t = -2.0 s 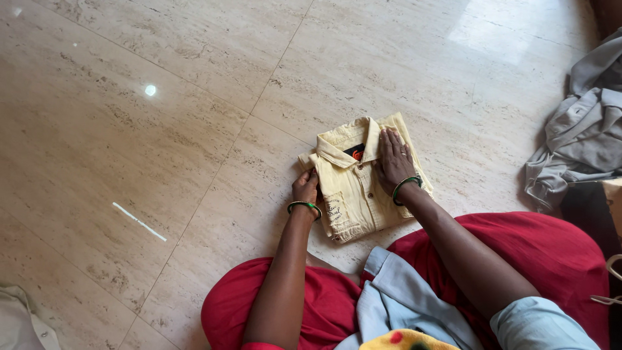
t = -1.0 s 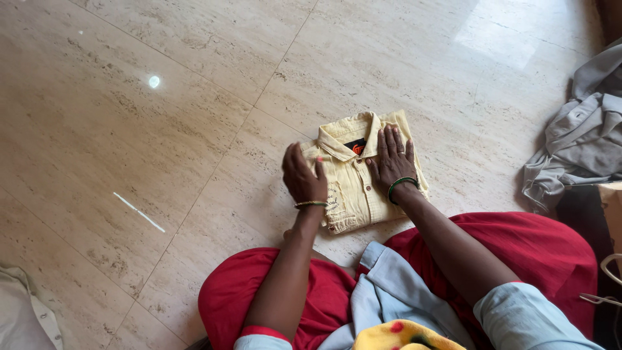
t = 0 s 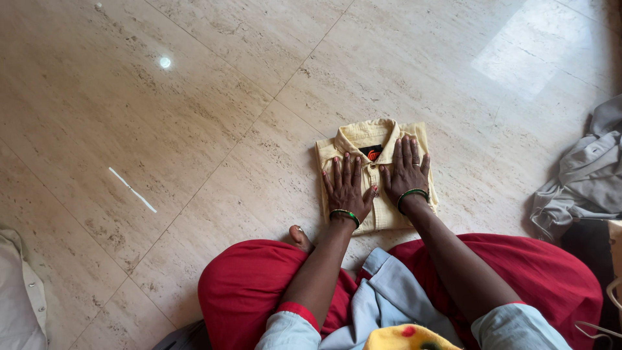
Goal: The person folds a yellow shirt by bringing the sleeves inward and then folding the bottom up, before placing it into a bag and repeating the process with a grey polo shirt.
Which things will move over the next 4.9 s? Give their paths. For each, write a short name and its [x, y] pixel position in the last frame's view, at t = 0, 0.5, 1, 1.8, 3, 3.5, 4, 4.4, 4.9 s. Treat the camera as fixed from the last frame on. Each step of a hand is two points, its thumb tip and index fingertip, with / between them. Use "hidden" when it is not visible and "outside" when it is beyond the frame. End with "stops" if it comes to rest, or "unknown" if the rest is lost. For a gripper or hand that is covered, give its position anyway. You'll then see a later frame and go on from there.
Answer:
yellow button-up shirt: [375, 177] [375, 177] [382, 196] [374, 229] outside outside outside outside hidden
grey polo shirt: [586, 173] [586, 173] [586, 173] [586, 173] hidden hidden hidden hidden [408, 160]
left hand: [375, 187]/[356, 157] [375, 184]/[357, 154] [347, 199]/[319, 188] [364, 216]/[362, 210] outside outside outside outside [314, 274]/[301, 245]
right hand: [382, 168]/[401, 140] [382, 166]/[403, 139] [407, 190]/[436, 166] [400, 229]/[390, 203] [504, 171]/[528, 173] unknown

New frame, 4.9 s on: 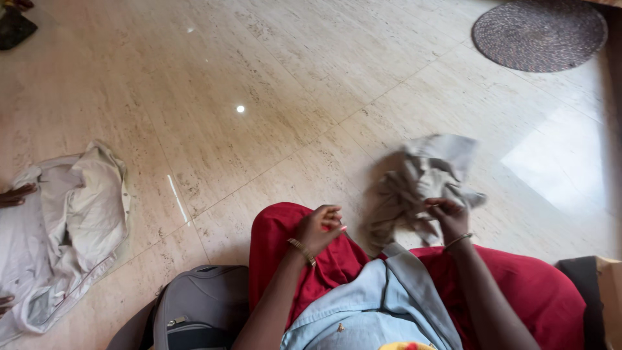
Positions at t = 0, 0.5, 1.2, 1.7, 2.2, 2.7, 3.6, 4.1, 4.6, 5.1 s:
grey polo shirt: [424, 187] [368, 198] [374, 208] [380, 212] [387, 218] [435, 206] [390, 211] [416, 232] [420, 240] [453, 268]
left hand: [343, 229]/[338, 210] [378, 241]/[365, 222] [357, 204]/[355, 205] [378, 243]/[388, 230] [369, 218]/[352, 207] [375, 212]/[373, 208] [381, 216]/[367, 197] [391, 226]/[382, 231] [397, 254]/[390, 226] [383, 229]/[387, 215]
right hand: [431, 207]/[428, 202] [418, 218]/[416, 211] [405, 217]/[405, 214] [406, 218]/[415, 200] [410, 223]/[410, 204] [497, 198]/[487, 189] [402, 245]/[396, 232] [454, 228]/[453, 223] [458, 234]/[457, 231] [497, 189]/[500, 183]

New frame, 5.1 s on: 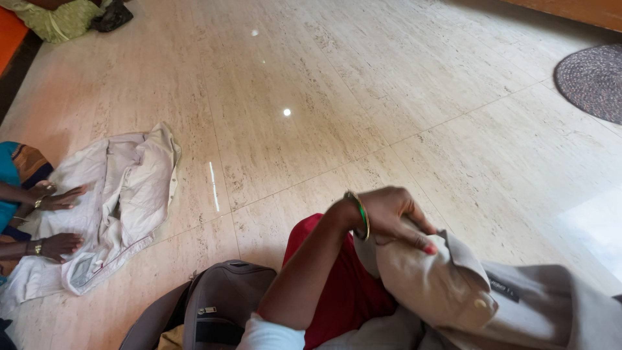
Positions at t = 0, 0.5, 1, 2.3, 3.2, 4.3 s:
grey polo shirt: [486, 301] [447, 202] [432, 220] [431, 216] [430, 220] [429, 227]
left hand: [418, 251]/[423, 235] [426, 214]/[433, 183] [425, 269]/[419, 256] [422, 216]/[427, 208] [426, 216]/[424, 213] [422, 223]/[422, 221]
right hand: [553, 225]/[557, 218] [503, 208]/[512, 196] [437, 230]/[433, 227] [439, 217]/[439, 219] [434, 223]/[439, 224] [431, 216]/[429, 218]

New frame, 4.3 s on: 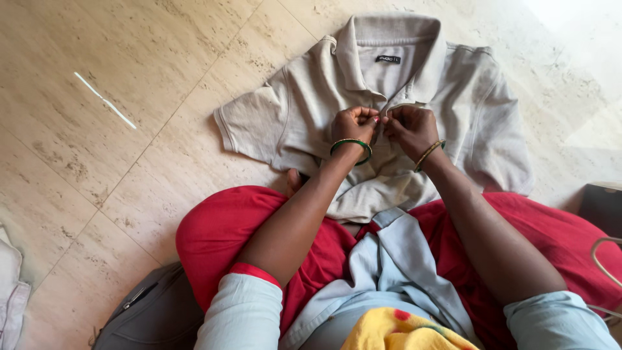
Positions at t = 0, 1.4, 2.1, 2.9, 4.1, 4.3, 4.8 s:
left hand: [377, 115]/[376, 112] [377, 108]/[364, 100] [375, 111]/[361, 102] [386, 120]/[369, 88] [386, 130]/[383, 86] [386, 134]/[387, 90] [386, 126]/[383, 87]
right hand: [389, 115]/[386, 117] [381, 112]/[383, 111] [380, 117]/[386, 113] [400, 95]/[408, 102] [402, 95]/[405, 106] [393, 95]/[398, 109] [396, 102]/[396, 109]

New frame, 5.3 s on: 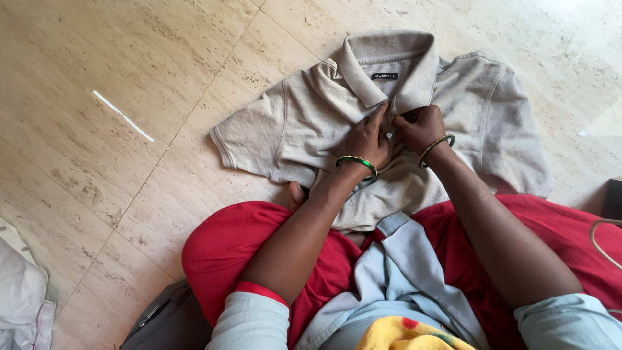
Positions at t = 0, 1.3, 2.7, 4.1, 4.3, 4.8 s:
left hand: [383, 138]/[384, 100] [379, 107]/[372, 104] [380, 108]/[376, 104] [385, 109]/[366, 98] [385, 109]/[369, 97] [382, 108]/[377, 101]
right hand: [394, 118]/[397, 125] [387, 115]/[393, 126] [383, 116]/[381, 119] [389, 111]/[391, 107] [389, 110]/[393, 104] [392, 112]/[399, 106]

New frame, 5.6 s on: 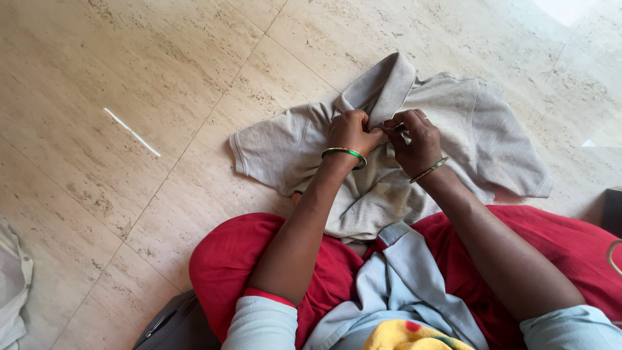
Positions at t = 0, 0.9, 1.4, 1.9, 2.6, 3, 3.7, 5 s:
grey polo shirt: [393, 151] [394, 150] [392, 150] [394, 150] [398, 150] [393, 116] [393, 105] [403, 86]
left hand: [382, 132]/[366, 131] [382, 119]/[375, 122] [378, 115]/[385, 117] [385, 115]/[388, 116] [358, 162]/[332, 145] [360, 110]/[322, 65] [349, 122]/[324, 84] [343, 178]/[337, 150]
right hand: [388, 129]/[394, 122] [386, 122]/[392, 117] [389, 119]/[392, 115] [394, 116]/[397, 113] [423, 116]/[439, 100] [426, 105]/[464, 52] [447, 90]/[467, 56] [459, 120]/[474, 99]

